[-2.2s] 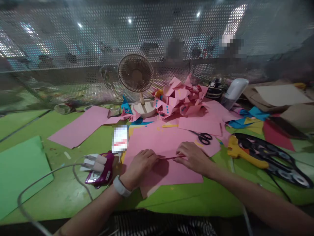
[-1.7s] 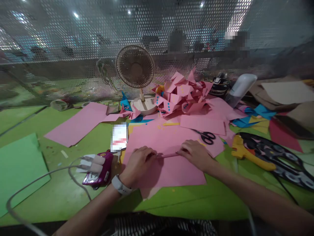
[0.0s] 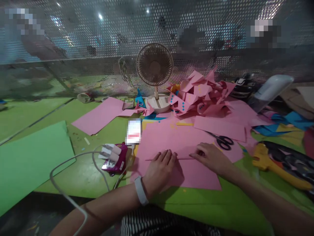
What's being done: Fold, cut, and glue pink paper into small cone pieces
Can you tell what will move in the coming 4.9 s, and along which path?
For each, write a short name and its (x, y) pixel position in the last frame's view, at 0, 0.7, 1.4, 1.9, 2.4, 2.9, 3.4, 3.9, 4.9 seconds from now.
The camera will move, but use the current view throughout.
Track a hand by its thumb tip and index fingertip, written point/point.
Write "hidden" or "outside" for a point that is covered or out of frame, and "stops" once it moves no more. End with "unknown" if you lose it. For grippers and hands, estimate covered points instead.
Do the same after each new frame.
left hand: (171, 165)/(177, 155) (160, 154)/(161, 155) (162, 161)/(175, 153) (184, 184)/(177, 155) (186, 185)/(177, 155) (184, 182)/(180, 154) (182, 181)/(180, 155) (181, 180)/(178, 154) unknown
right hand: (191, 154)/(198, 157) (191, 154)/(199, 157) (191, 154)/(198, 156) (191, 154)/(198, 157) (192, 154)/(198, 156) (206, 150)/(216, 155) (194, 168)/(187, 144) (192, 180)/(184, 151) (196, 161)/(196, 149)

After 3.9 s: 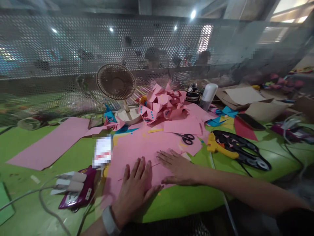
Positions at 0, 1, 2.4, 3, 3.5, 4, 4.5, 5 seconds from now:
folded pink paper: (154, 168) (149, 173) (150, 174) (151, 175) (146, 177) (147, 169) (149, 145) (147, 159)
right hand: (164, 184)/(157, 159) (166, 165)/(167, 153) (159, 164)/(168, 165) (154, 172)/(165, 171) (155, 172)/(165, 170) (160, 168)/(163, 161) (155, 151)/(160, 153) (165, 156)/(147, 155)

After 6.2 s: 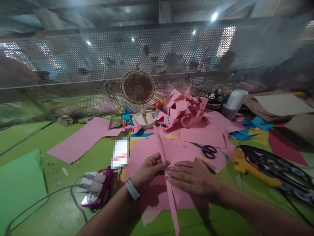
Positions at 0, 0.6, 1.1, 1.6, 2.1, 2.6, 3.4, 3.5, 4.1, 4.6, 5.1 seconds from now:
folded pink paper: (168, 172) (173, 160) (174, 160) (167, 149) (167, 149) (167, 149) (165, 153) (164, 154) (164, 155) (165, 156) (162, 150)
left hand: (169, 165)/(169, 163) (171, 169)/(178, 167) (174, 168)/(175, 176) (165, 157)/(168, 159) (166, 158)/(169, 159) (165, 157)/(168, 158) (172, 164)/(173, 166) (173, 164)/(174, 170) (173, 166)/(176, 172) (174, 166)/(177, 173) (170, 162)/(171, 167)
right hand: (180, 184)/(169, 181) (178, 168)/(177, 153) (179, 163)/(177, 147) (180, 155)/(180, 152) (181, 153)/(183, 156) (182, 149)/(180, 159) (182, 152)/(181, 163) (182, 151)/(181, 162) (183, 151)/(183, 163) (175, 165)/(175, 167) (193, 136)/(189, 144)

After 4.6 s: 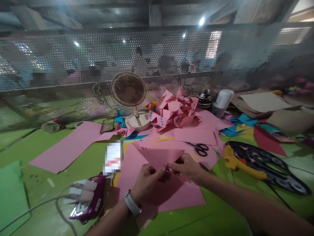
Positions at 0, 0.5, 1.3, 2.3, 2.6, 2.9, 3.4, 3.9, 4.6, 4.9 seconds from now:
folded pink paper: (159, 157) (155, 151) (159, 158) (159, 154) (158, 151) (157, 150) (159, 155) (160, 160) (161, 148) (158, 149)
left hand: (167, 167)/(171, 174) (164, 163)/(165, 169) (168, 171)/(171, 178) (163, 170)/(164, 176) (159, 166)/(163, 168) (147, 155)/(161, 160) (159, 159)/(160, 163) (155, 155)/(154, 166) (159, 162)/(160, 159) (151, 156)/(151, 163)
right hand: (169, 166)/(169, 168) (185, 136)/(181, 144) (168, 168)/(172, 174) (176, 151)/(175, 161) (176, 148)/(177, 157) (177, 147)/(176, 157) (171, 158)/(179, 161) (171, 162)/(175, 167) (166, 154)/(172, 161) (183, 153)/(182, 153)

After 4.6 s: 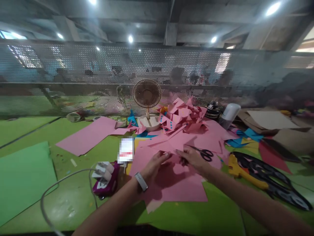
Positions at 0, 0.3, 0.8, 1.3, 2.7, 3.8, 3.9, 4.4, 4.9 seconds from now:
folded pink paper: (172, 144) (169, 145) (171, 147) (167, 143) (164, 141) stops
black scissors: (203, 153) (203, 153) (202, 153) (204, 151) (184, 166) stops
left hand: (170, 155)/(170, 154) (163, 150)/(162, 156) (166, 150)/(162, 160) (165, 150)/(165, 156) (166, 148)/(163, 155) (165, 149)/(164, 156) (165, 149)/(164, 157) stops
right hand: (176, 151)/(179, 158) (191, 153)/(189, 153) (207, 157)/(208, 153) (207, 155)/(209, 155) (182, 169)/(187, 174) stops

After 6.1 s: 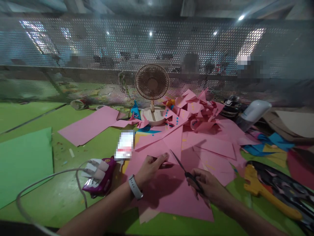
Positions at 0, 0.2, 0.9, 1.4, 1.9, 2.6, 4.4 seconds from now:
folded pink paper: (168, 145) (169, 146) (171, 150) (172, 152) (173, 153) (173, 154) (169, 150)
black scissors: (187, 174) (187, 174) (187, 173) (188, 172) (188, 172) (189, 172) (213, 148)
left hand: (169, 155)/(165, 166) (171, 157)/(167, 168) (175, 161)/(176, 173) (175, 164)/(178, 175) (177, 165)/(180, 178) (177, 165)/(179, 178) (171, 159)/(169, 169)
right hand: (185, 178)/(191, 184) (185, 177)/(191, 183) (186, 176)/(190, 182) (185, 177)/(191, 182) (186, 177)/(190, 181) (186, 175)/(190, 182) (212, 151)/(217, 155)

